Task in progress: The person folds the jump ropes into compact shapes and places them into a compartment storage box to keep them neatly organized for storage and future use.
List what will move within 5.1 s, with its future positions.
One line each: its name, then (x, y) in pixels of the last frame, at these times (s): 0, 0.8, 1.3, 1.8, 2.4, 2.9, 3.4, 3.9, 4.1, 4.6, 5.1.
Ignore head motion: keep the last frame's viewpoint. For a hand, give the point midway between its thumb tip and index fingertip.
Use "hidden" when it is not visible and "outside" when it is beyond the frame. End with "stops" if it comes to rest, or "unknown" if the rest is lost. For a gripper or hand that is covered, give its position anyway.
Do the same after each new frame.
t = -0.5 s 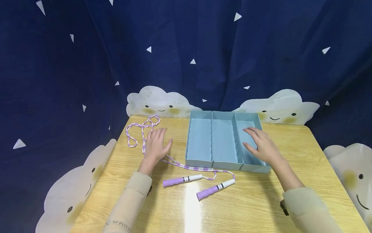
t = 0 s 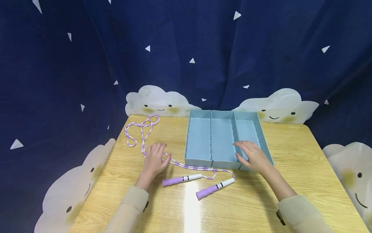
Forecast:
purple and white jump rope: (184, 179) (184, 179) (184, 179) (184, 179) (185, 179) (185, 179) (185, 179) (185, 179) (185, 179) (187, 177) (190, 174)
left hand: (170, 149) (176, 164) (178, 171) (181, 176) (182, 178) (182, 179) (182, 180) (182, 181) (182, 181) (183, 179) (187, 176)
right hand: (236, 149) (227, 163) (224, 172) (224, 180) (225, 184) (226, 184) (226, 184) (225, 183) (225, 182) (223, 176) (227, 172)

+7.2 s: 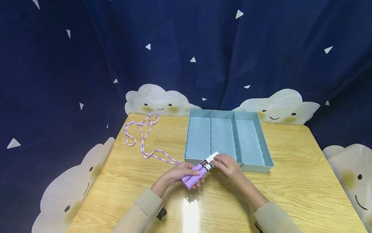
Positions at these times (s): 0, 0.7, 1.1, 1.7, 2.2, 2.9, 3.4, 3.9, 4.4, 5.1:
purple and white jump rope: (203, 166) (205, 165) (205, 163) (207, 161) (206, 161) (208, 161) (211, 159) (211, 155) (208, 147) (201, 137)
left hand: (203, 174) (204, 175) (205, 172) (208, 170) (206, 172) (207, 174) (209, 173) (209, 170) (207, 161) (201, 152)
right hand: (216, 163) (211, 157) (212, 153) (213, 151) (212, 151) (221, 141) (218, 145) (212, 151) (213, 149) (209, 156)

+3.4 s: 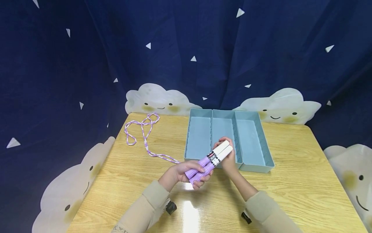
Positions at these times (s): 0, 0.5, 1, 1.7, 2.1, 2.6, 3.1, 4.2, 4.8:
purple and white jump rope: (211, 159) (212, 155) (208, 147) (202, 137) (199, 135) (196, 132) (193, 131) (187, 132) (191, 137)
left hand: (209, 173) (209, 170) (207, 161) (201, 152) (199, 148) (197, 145) (193, 143) (188, 145) (192, 150)
right hand: (218, 145) (212, 150) (213, 148) (209, 156) (205, 159) (202, 162) (202, 164) (211, 166) (211, 164)

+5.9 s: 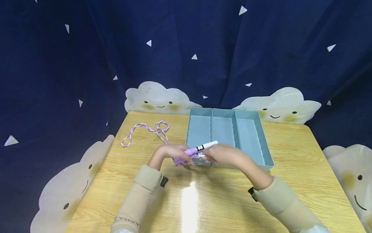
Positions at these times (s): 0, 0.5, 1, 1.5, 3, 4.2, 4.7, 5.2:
purple and white jump rope: (198, 150) (197, 156) (196, 157) (197, 159) (190, 155) (199, 156) (200, 152) (198, 147)
left hand: (191, 162) (191, 164) (192, 165) (195, 164) (186, 160) (194, 162) (195, 158) (194, 154)
right hand: (209, 160) (209, 157) (206, 155) (202, 154) (213, 154) (205, 144) unknown

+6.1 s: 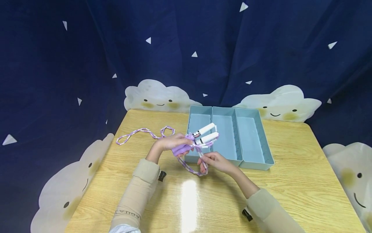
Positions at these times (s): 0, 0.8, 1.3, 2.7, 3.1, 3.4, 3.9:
purple and white jump rope: (195, 140) (193, 136) (192, 131) (189, 140) (191, 146) (191, 153) (194, 161)
left hand: (193, 147) (191, 143) (190, 139) (187, 146) (187, 153) (186, 158) (190, 166)
right hand: (202, 162) (202, 163) (203, 164) (210, 158) (211, 155) stops

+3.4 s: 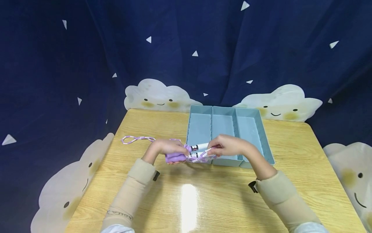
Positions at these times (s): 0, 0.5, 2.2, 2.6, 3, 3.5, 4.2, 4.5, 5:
purple and white jump rope: (192, 153) (195, 161) (200, 152) (197, 144) (193, 134) (191, 132) (189, 129) stops
left hand: (187, 158) (191, 166) (194, 159) (193, 151) (191, 143) (191, 141) (189, 139) stops
right hand: (212, 155) (209, 154) (205, 152) (202, 150) (200, 150) (199, 151) (199, 151) (200, 153) (201, 155)

